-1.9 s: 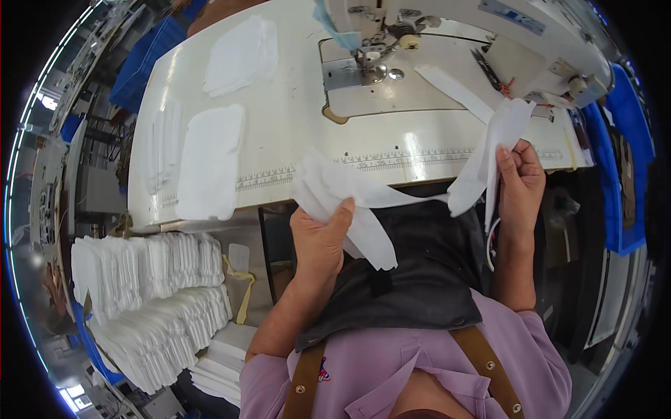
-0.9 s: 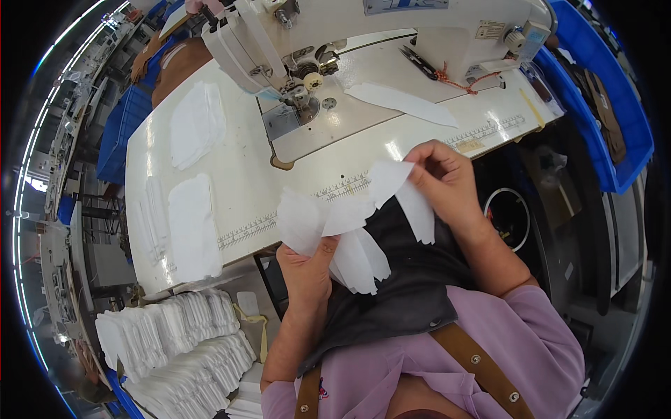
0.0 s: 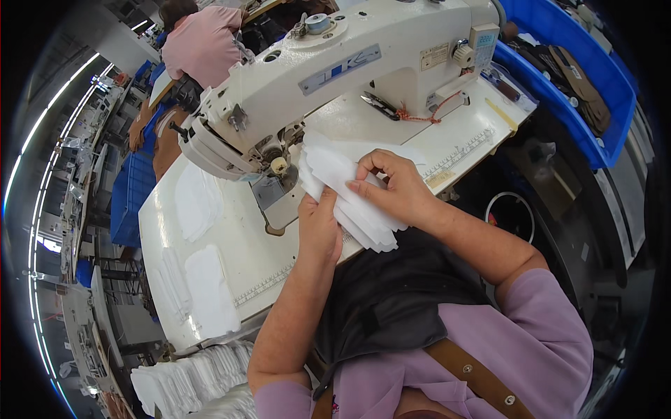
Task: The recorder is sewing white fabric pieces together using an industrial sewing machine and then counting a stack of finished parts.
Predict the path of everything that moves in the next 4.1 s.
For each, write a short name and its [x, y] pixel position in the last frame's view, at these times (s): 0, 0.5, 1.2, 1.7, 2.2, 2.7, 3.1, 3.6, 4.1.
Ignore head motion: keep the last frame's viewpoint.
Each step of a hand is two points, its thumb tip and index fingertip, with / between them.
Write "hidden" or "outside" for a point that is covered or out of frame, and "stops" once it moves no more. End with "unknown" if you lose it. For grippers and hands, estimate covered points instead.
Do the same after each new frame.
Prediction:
bunch of white fabric strips: [348, 194] [350, 193] [348, 206] [347, 208] [355, 180] [356, 167] [344, 168] [278, 210] [278, 210]
tapered white fabric strip: [388, 152] [372, 152] [372, 135] [378, 131] stops
stack of white fabric panels: [212, 291] [212, 291] [212, 291] [212, 291] [212, 291] [212, 291] [217, 290] [227, 283] [240, 284]
white fabric panel: hidden hidden hidden hidden hidden [214, 287] [218, 288] [225, 282] [241, 283]
white fabric strip: hidden hidden hidden hidden hidden hidden hidden [358, 206] [295, 265]
left hand: [329, 180]/[335, 166] [346, 183]/[340, 171] [326, 203]/[336, 176] [329, 202]/[336, 176] [321, 185]/[315, 168] [208, 285]/[203, 282] [213, 291]/[210, 289] [214, 284]/[213, 283] [238, 284]/[234, 278]
right hand: [354, 187]/[365, 179] [372, 163]/[376, 147] [385, 152]/[388, 136] [380, 151]/[386, 128] [359, 172]/[358, 145] [360, 162]/[362, 152] [362, 149]/[361, 145] [329, 240]/[312, 231] [272, 296]/[255, 274]

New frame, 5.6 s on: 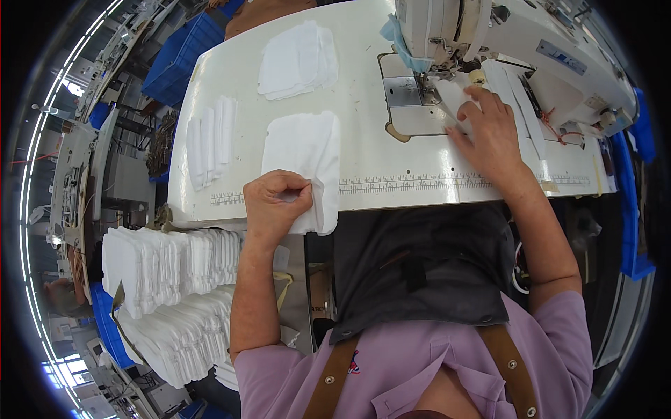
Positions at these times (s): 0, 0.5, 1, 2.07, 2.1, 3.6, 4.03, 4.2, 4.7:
stack of white fabric panels: [304, 173] [305, 174] [297, 153] stops
white fabric panel: [302, 172] [293, 172] [143, 148] [397, 168] [397, 168] [400, 169] [391, 174] stops
narrow white fabric strip: hidden hidden hidden hidden hidden [403, 188] [411, 175] [410, 179] [415, 182]
white fabric strip: [457, 107] [519, 117] stops
left hand: [306, 189]/[305, 186] [273, 179]/[273, 178] [130, 140]/[138, 118] [445, 133]/[436, 107] [447, 132]/[440, 104] [398, 135]/[397, 124] [409, 131]/[401, 124] [408, 131]/[398, 124] [411, 132]/[395, 131]
right hand: [461, 127]/[464, 115] [341, 231]/[326, 185] [348, 228]/[341, 190] [462, 150]/[471, 137] [462, 149]/[472, 135] [460, 189]/[460, 159] [442, 217]/[437, 172] stops

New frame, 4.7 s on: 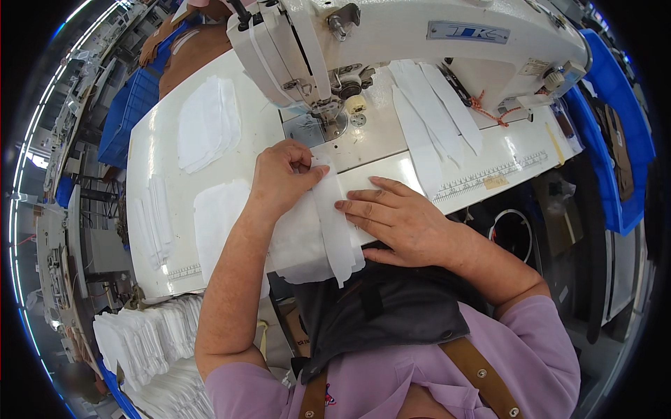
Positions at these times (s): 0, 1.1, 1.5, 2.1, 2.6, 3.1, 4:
white fabric panel: [308, 225] [313, 221] [309, 219] [304, 191] [305, 190] [306, 188] [310, 181]
narrow white fabric strip: [335, 224] [334, 213] [338, 221] [335, 189] [334, 188] [333, 185] [333, 178]
left hand: [323, 170]/[308, 174] [323, 163]/[312, 155] [325, 192]/[327, 170] [324, 156]/[322, 136] [322, 154]/[321, 134] [325, 176]/[323, 148] [342, 229]/[347, 218]
right hand: [372, 252]/[352, 215] [371, 249]/[352, 219] [371, 243]/[351, 211] [363, 203]/[350, 174] [364, 202]/[346, 172] [364, 206]/[350, 177] [379, 250]/[370, 224]

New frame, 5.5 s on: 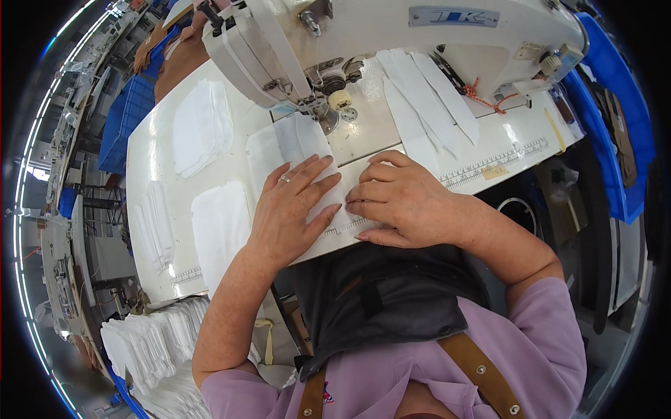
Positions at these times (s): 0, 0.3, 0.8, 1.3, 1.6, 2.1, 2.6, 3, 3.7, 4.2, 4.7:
bunch of white fabric strips: [417, 107] [417, 107] [417, 107] [417, 107] [417, 107] [417, 107] [417, 107] [417, 107] [408, 113] [429, 99] [429, 99]
white fabric panel: [296, 178] [294, 172] [282, 138] [277, 120] [269, 110] [261, 106] [201, 125] stops
narrow white fabric strip: [323, 168] [320, 163] [307, 137] hidden hidden hidden hidden hidden hidden hidden hidden
white fabric strip: [407, 126] [407, 126] [407, 126] [407, 126] [407, 126] [407, 126] [407, 126] [407, 126] [407, 126] [373, 173] [376, 190]
left hand: [331, 207]/[336, 183] [329, 200]/[334, 170] [317, 167]/[320, 139] [305, 148]/[308, 133] [276, 119]/[265, 111] [242, 92]/[237, 87] [173, 146]/[158, 141] [240, 235]/[234, 227] [356, 163]/[348, 155] [350, 150]/[348, 155] [348, 167]/[354, 172]
right hand: [370, 237]/[358, 211] [368, 228]/[357, 203] [350, 185]/[343, 162] [339, 173]/[333, 134] [340, 164]/[336, 134] [348, 158]/[342, 135] [347, 157]/[340, 139] [387, 121]/[397, 108] [405, 142]/[410, 137] [413, 146]/[413, 129] [381, 153]/[375, 158]

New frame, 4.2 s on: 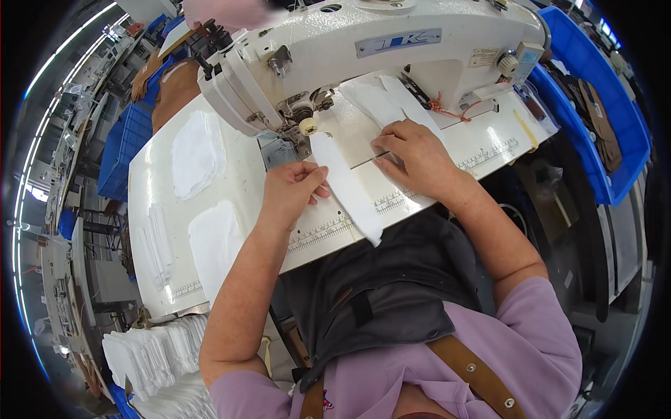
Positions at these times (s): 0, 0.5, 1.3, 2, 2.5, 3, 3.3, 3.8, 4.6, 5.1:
white fabric strip: [346, 189] [346, 202] [346, 203] [285, 200] [309, 227] [210, 261] [304, 245] [318, 230] [273, 271] [319, 208]
white fabric panel: [218, 249] [218, 249] [218, 249] [218, 249] [218, 249] [218, 249] [218, 249] [223, 259] [125, 262] [227, 279]
left hand: [327, 170]/[326, 175] [325, 185]/[331, 190] [323, 189]/[329, 197] [272, 206]/[279, 209] [276, 212]/[284, 214] [192, 245]/[205, 239] [281, 234]/[286, 238] [230, 233]/[221, 229] [103, 279]/[104, 266] [234, 230]/[235, 226]
right hand: [382, 162]/[381, 147] [351, 170]/[347, 176] [351, 179]/[358, 188] [420, 115]/[422, 112] [358, 222]/[328, 209] [401, 151]/[378, 148] [383, 183]/[368, 158] [312, 215]/[322, 211] [255, 253]/[249, 242] [309, 183]/[318, 191]

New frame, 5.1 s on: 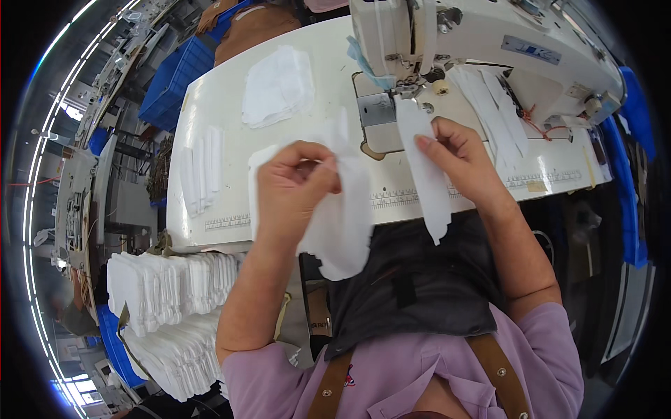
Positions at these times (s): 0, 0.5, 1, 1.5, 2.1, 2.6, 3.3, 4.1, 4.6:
white fabric strip: [425, 170] [450, 198] [422, 189] [423, 188] [419, 190] [411, 186] [394, 163] [402, 152] [401, 150]
white fabric panel: [333, 209] [401, 186] [404, 191] [414, 184] [416, 185] [400, 178] [379, 156] [393, 139] [402, 139]
left hand: [328, 165]/[328, 161] [393, 158]/[385, 135] [383, 162]/[383, 147] [384, 155]/[394, 142] [402, 165]/[398, 150] [386, 142]/[379, 120] [385, 109]/[375, 95] [403, 172]/[398, 154] [393, 192]/[399, 183]
right hand: [417, 143]/[420, 154] [441, 174]/[442, 174] [418, 184]/[430, 186] [415, 185]/[436, 191] [414, 188]/[436, 192] [416, 175]/[415, 166] [415, 143]/[408, 136] [417, 150]/[408, 133] [428, 224]/[427, 200]

